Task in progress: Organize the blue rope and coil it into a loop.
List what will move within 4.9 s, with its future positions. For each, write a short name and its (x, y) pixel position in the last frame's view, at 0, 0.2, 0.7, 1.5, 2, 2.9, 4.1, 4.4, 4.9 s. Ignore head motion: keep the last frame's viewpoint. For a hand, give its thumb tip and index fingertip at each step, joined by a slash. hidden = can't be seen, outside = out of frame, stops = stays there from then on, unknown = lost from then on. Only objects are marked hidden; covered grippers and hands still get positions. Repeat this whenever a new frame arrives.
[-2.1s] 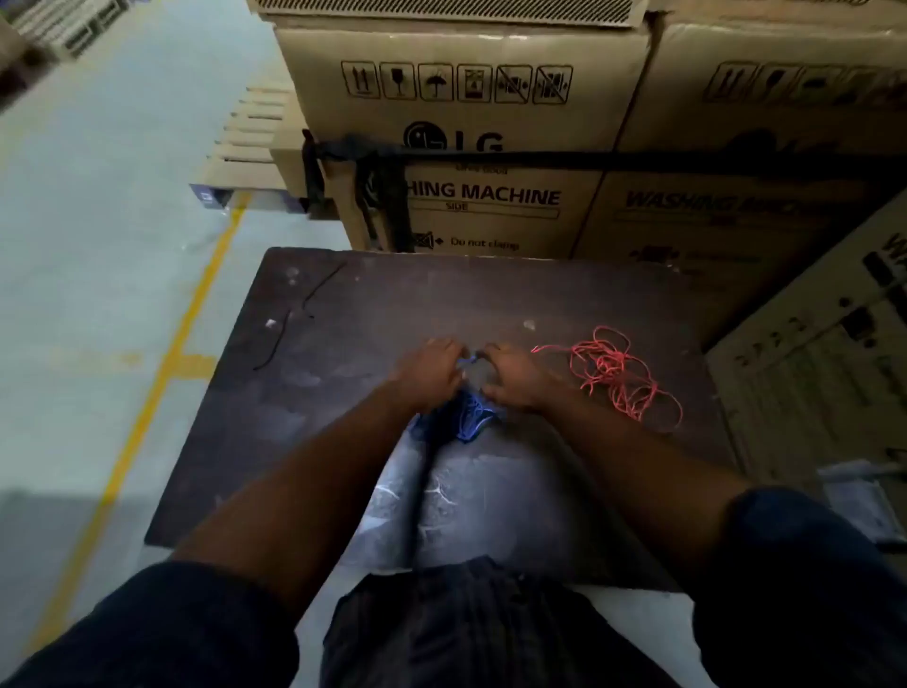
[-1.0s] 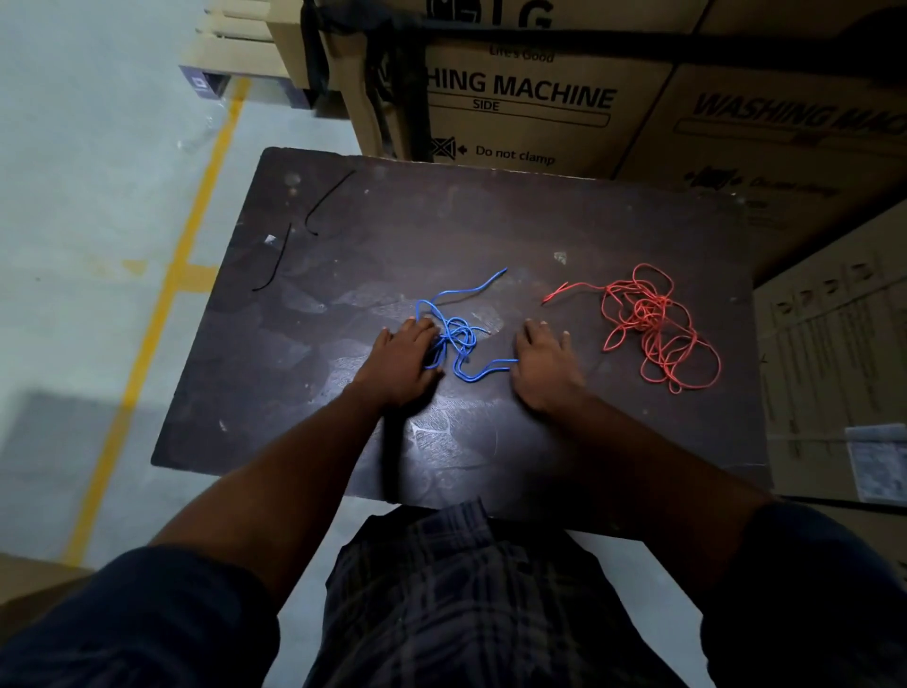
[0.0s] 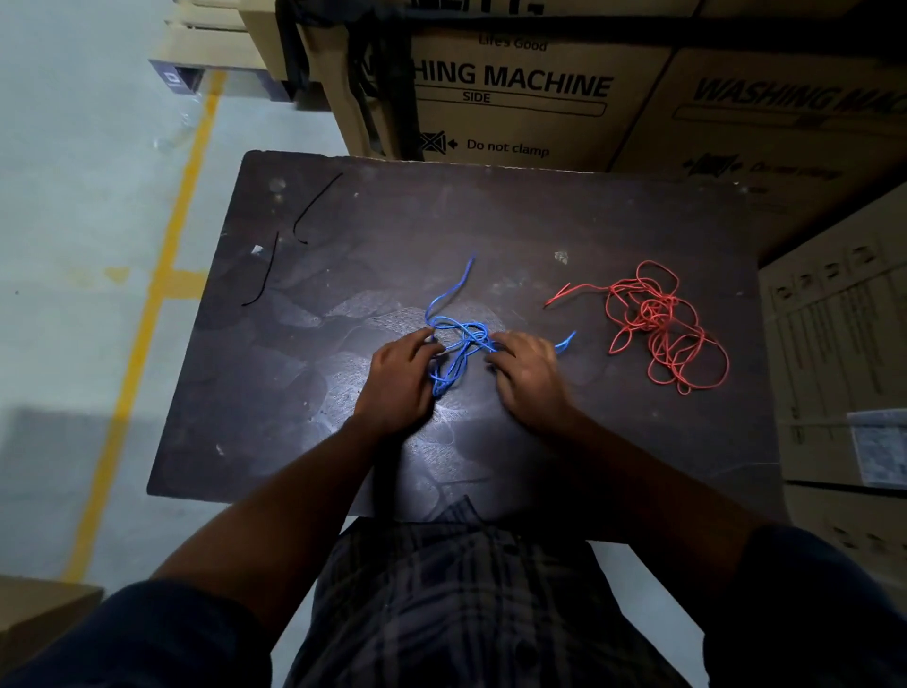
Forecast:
blue rope: (462, 345) (464, 336) (457, 343) (464, 341) (476, 340) (486, 321) (476, 322) (485, 329) (462, 332)
left hand: (427, 382)/(439, 351) (436, 377)/(449, 362) (421, 366)/(416, 358) (426, 356)/(421, 351) (441, 355)/(442, 346) (460, 373)/(456, 339) (452, 302)/(450, 306) (482, 303)/(480, 286) (458, 251)/(473, 261)
right hand: (498, 371)/(489, 363) (478, 376)/(473, 359) (478, 373)/(491, 384) (482, 386)/(499, 387) (507, 367)/(501, 333) (500, 350)/(499, 372) (604, 216)/(592, 233) (540, 261)/(520, 282) (520, 277)/(540, 317)

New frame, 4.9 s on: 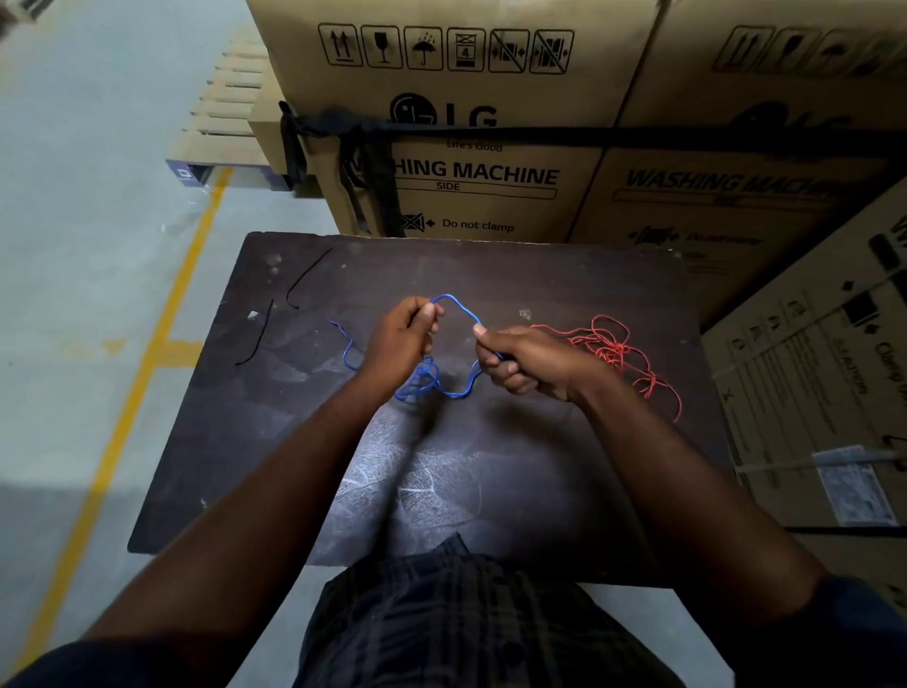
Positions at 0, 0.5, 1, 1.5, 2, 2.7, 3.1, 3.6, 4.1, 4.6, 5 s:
blue rope: (431, 374) (452, 385) (449, 391) (398, 376) (445, 383) (451, 355) (443, 356) (409, 383) (416, 401) (483, 367) (437, 341)
left hand: (427, 307)/(440, 315) (455, 326)/(457, 348) (454, 336)/(458, 349) (436, 308)/(438, 315) (451, 342)/(451, 361) (438, 353)/(434, 352) (424, 350)/(440, 339) (390, 337)/(399, 338) (417, 356)/(430, 349) (463, 340)/(476, 343) (427, 308)/(439, 316)
right hand: (477, 326)/(495, 358) (526, 211)/(507, 212) (472, 297)/(454, 315) (458, 341)/(474, 376) (514, 227)/(517, 254) (469, 348)/(463, 362) (451, 362)/(455, 381) (524, 274)/(535, 283) (567, 285)/(586, 278) (538, 305)/(520, 313) (472, 347)/(475, 383)

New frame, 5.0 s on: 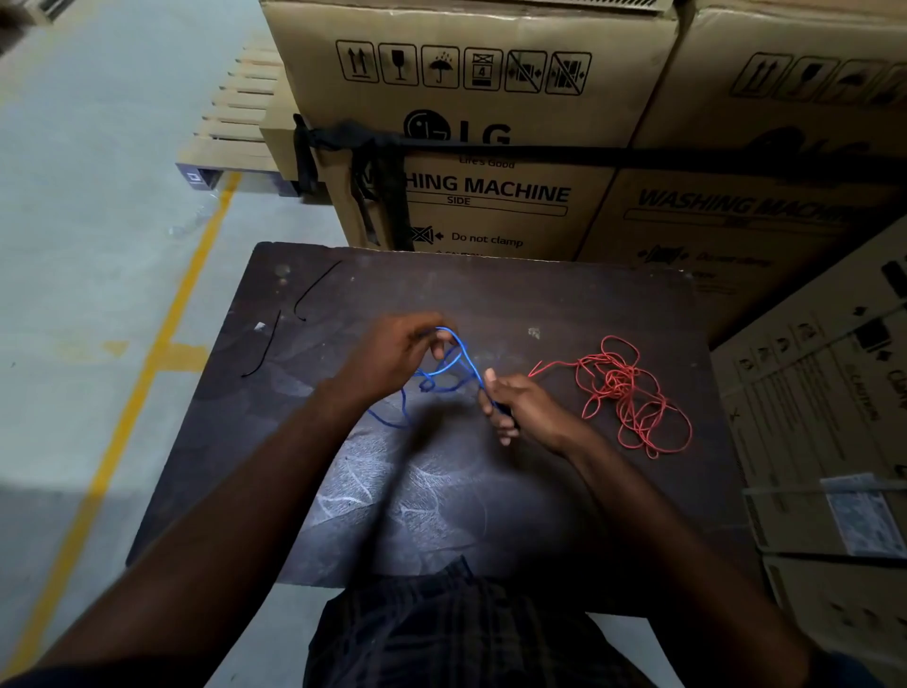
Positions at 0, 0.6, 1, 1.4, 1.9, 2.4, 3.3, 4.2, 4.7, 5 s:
blue rope: (448, 365) (438, 347) (449, 295) (492, 321) (499, 284) (461, 331) (491, 286) (452, 379) (499, 291) (508, 275)
left hand: (440, 331)/(451, 339) (427, 375)/(435, 378) (416, 387)/(419, 375) (454, 314)/(421, 258) (482, 335)/(485, 344) (453, 320)/(442, 323) (463, 357)/(464, 368) (441, 321)/(437, 338) (439, 369)/(432, 389) (454, 381)/(445, 393)
right hand: (483, 371)/(486, 408) (585, 242)/(605, 273) (567, 249)/(586, 276) (508, 287)/(533, 318) (506, 247)/(486, 262) (464, 303)/(462, 351) (503, 241)/(488, 253) (440, 341)/(446, 386) (519, 238)/(503, 268) (490, 270)/(475, 291)

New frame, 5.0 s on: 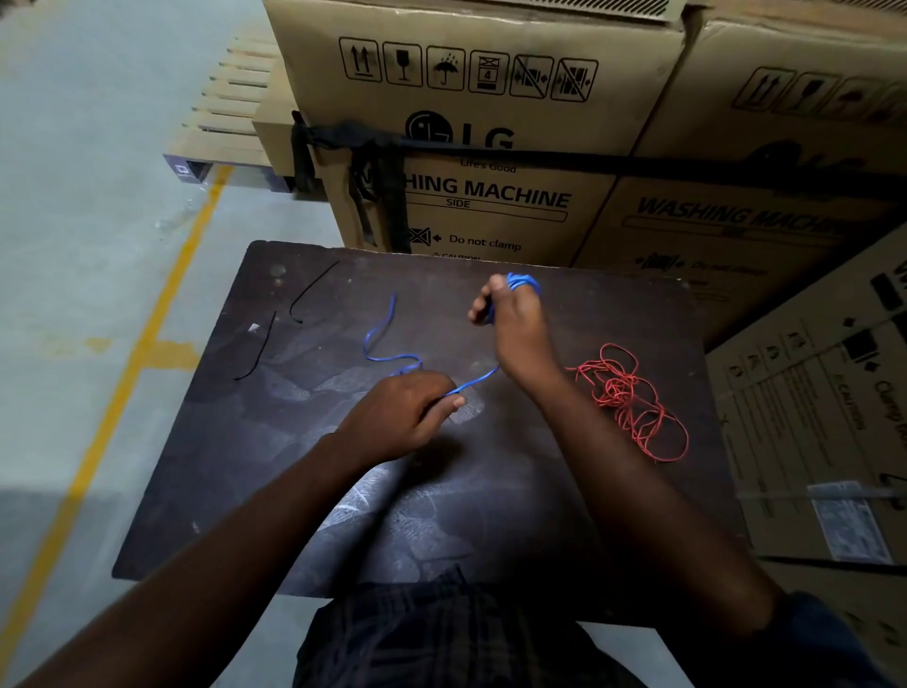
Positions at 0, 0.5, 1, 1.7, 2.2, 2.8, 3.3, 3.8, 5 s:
blue rope: (516, 285) (473, 401) (463, 330) (512, 302) (467, 412) (466, 362) (508, 316) (472, 391) (533, 315)
left hand: (460, 392)/(449, 403) (446, 357)/(438, 360) (445, 353)/(452, 360) (464, 379)/(463, 394) (448, 377)/(429, 376) (449, 333)/(452, 355) (481, 392)/(464, 409) (458, 369)/(448, 369) (472, 386)/(468, 406)
right hand: (497, 279)/(482, 300) (451, 358)/(465, 412) (472, 287)/(470, 336) (509, 279)/(490, 298) (447, 363)/(444, 408) (462, 325)/(480, 361) (526, 273)/(508, 290) (458, 354)/(462, 395) (507, 310)/(498, 317)

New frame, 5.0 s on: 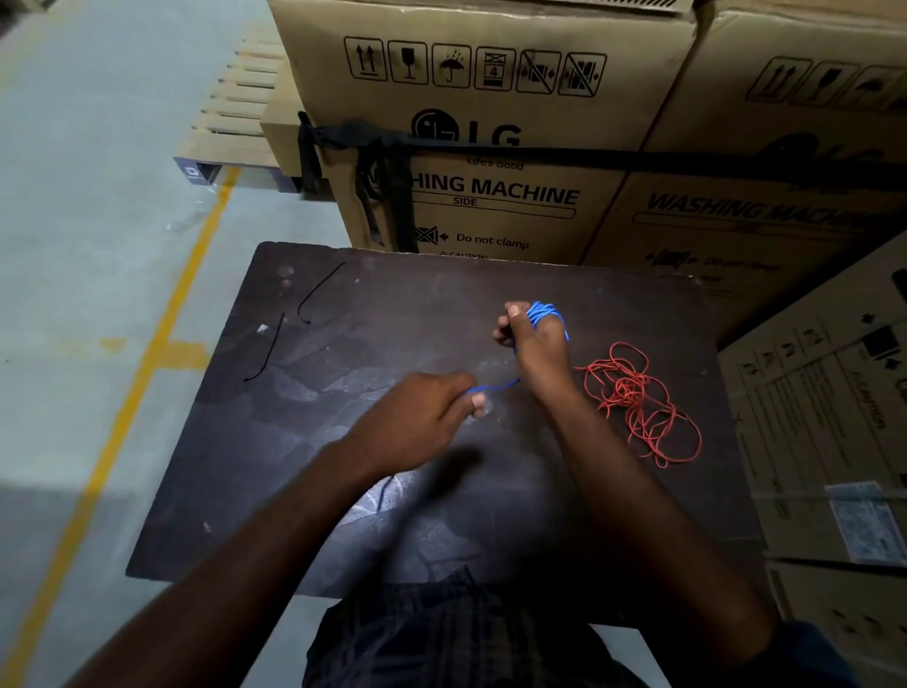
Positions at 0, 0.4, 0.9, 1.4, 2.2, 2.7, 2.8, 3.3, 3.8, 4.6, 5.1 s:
blue rope: (541, 315) (473, 387) (486, 375) (499, 349) (485, 399) (476, 406) (475, 405) (475, 393) (483, 376) (497, 359) (503, 363)
left hand: (480, 388)/(476, 408) (441, 323)/(437, 335) (461, 383)/(458, 388) (478, 402)/(469, 403) (472, 384)/(456, 372) (458, 385)/(469, 378) (454, 385)/(471, 378) (460, 383)/(476, 377) (468, 362)/(471, 372) (500, 339)/(495, 347) (504, 348)/(493, 354)
right hand: (514, 309)/(506, 317) (463, 353)/(453, 396) (484, 330)/(492, 364) (479, 330)/(468, 360) (463, 360)/(449, 367) (453, 367)/(457, 407) (451, 366)/(461, 404) (458, 346)/(483, 393) (470, 325)/(490, 378) (523, 323)/(509, 355) (552, 307)/(535, 344)

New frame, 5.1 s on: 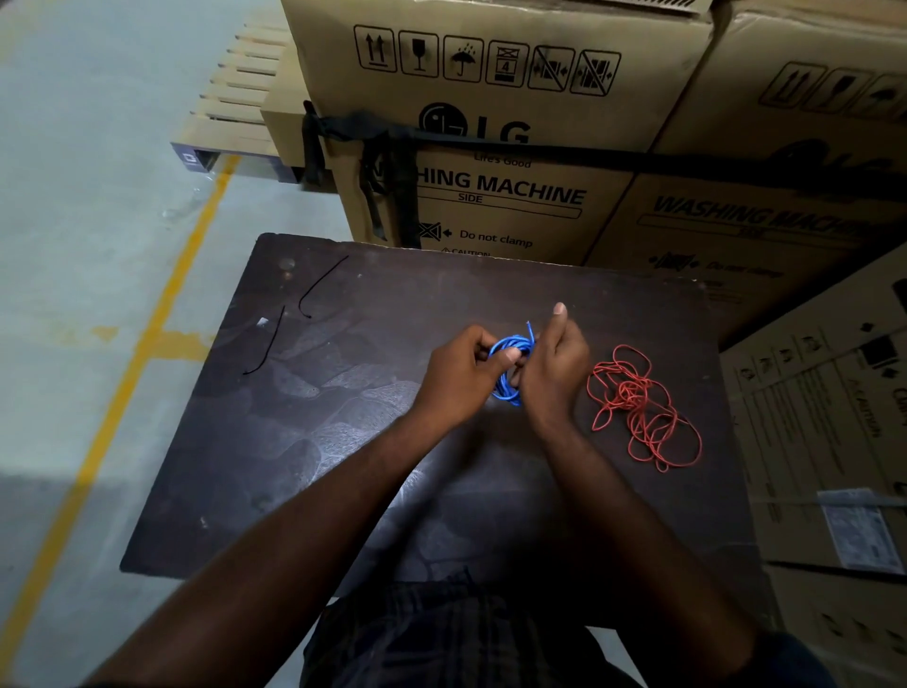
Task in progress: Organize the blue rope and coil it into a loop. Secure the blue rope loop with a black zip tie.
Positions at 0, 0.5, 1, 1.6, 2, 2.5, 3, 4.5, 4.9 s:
blue rope: (510, 365) (504, 379) (484, 374) (467, 374) (442, 370) (410, 368) (390, 370) (392, 389) (415, 375)
black zip tie: (271, 342) (271, 342) (271, 342) (271, 342) (271, 342) (271, 342) (271, 342) (366, 334) (381, 371)
left hand: (512, 350)/(501, 355) (500, 353)/(504, 309) (473, 346)/(478, 321) (452, 345)/(456, 326) (432, 344)/(439, 325) (393, 345)/(399, 327) (325, 358)/(329, 350) (343, 372)/(341, 374) (357, 390)/(359, 391)
right hand: (562, 309)/(544, 346) (521, 305)/(503, 351) (490, 317)/(476, 349) (469, 356)/(479, 350) (442, 361)/(443, 334) (409, 350)/(407, 336) (391, 356)/(391, 343) (394, 373)/(392, 361) (419, 360)/(418, 349)

